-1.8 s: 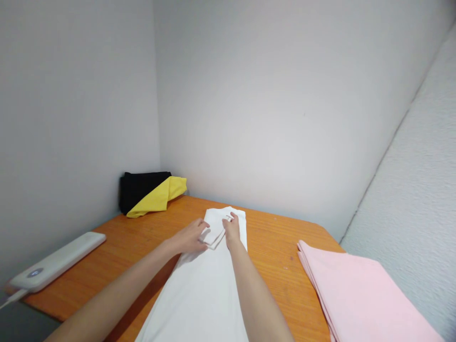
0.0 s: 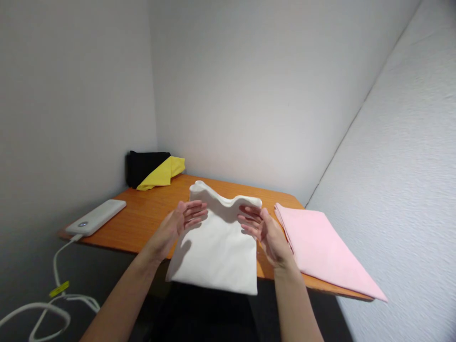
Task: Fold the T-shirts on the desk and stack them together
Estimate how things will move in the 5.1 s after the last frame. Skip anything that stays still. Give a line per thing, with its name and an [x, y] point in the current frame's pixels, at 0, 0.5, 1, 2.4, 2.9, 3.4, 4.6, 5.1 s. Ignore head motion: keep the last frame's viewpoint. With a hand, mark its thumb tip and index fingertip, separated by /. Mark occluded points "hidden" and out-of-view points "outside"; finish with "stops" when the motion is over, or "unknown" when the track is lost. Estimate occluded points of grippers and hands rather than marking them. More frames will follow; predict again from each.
white T-shirt: [217, 245] [214, 251] [232, 233] [316, 237] stops
yellow T-shirt: [163, 173] [163, 173] [163, 173] [163, 173] [170, 171] [208, 237] [202, 236] [204, 235]
left hand: [182, 217]/[196, 217] [187, 273]/[182, 285] unknown
right hand: [258, 231]/[250, 231] [252, 276]/[256, 302] [310, 231]/[297, 228] [305, 257]/[303, 233] unknown

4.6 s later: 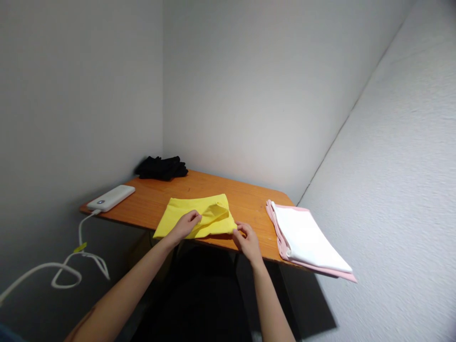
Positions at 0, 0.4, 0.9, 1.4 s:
yellow T-shirt: [199, 216] [200, 214] [213, 230] [219, 216]
left hand: [203, 217]/[198, 223] [189, 207]/[188, 212] [167, 216]/[161, 223] [225, 217]/[225, 193]
right hand: [235, 231]/[234, 233] [239, 225]/[238, 228] [266, 206]/[265, 209] [259, 168]/[257, 175]

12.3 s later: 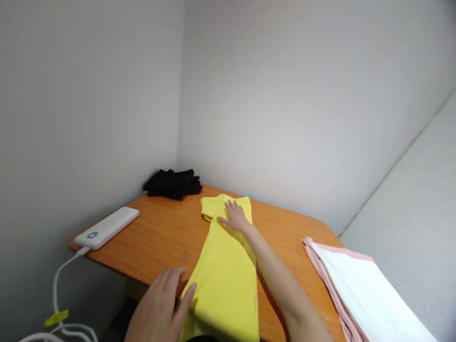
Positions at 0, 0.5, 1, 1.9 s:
yellow T-shirt: [224, 271] [221, 254] [221, 257] [223, 262]

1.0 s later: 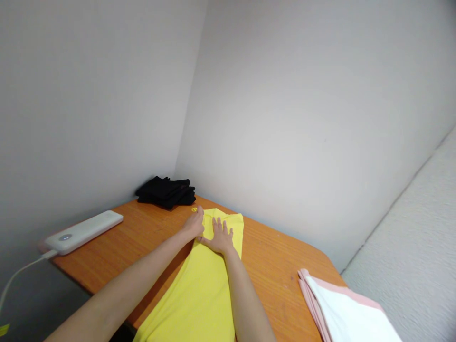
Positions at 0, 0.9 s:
left hand: [211, 224]/[209, 217] [207, 248]/[206, 244]
right hand: [203, 239]/[215, 218] [211, 230]/[215, 220]

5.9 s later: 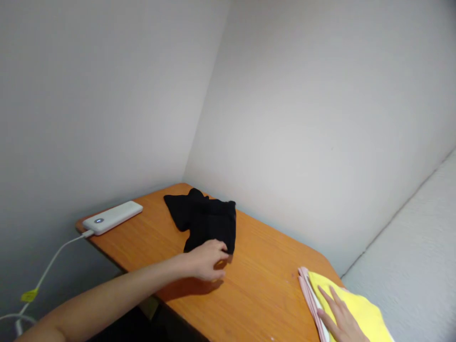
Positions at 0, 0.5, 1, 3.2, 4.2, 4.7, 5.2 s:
black T-shirt with heart print: [212, 228] [246, 269] [241, 268] [231, 259] [223, 279] [229, 292] [223, 296]
plain black T-shirt: [182, 206] [182, 204] [170, 197] stops
left hand: [225, 270]/[230, 257] [189, 225]/[193, 224] [205, 228]/[206, 222] [182, 213]/[179, 209] outside outside [198, 322]/[197, 323]

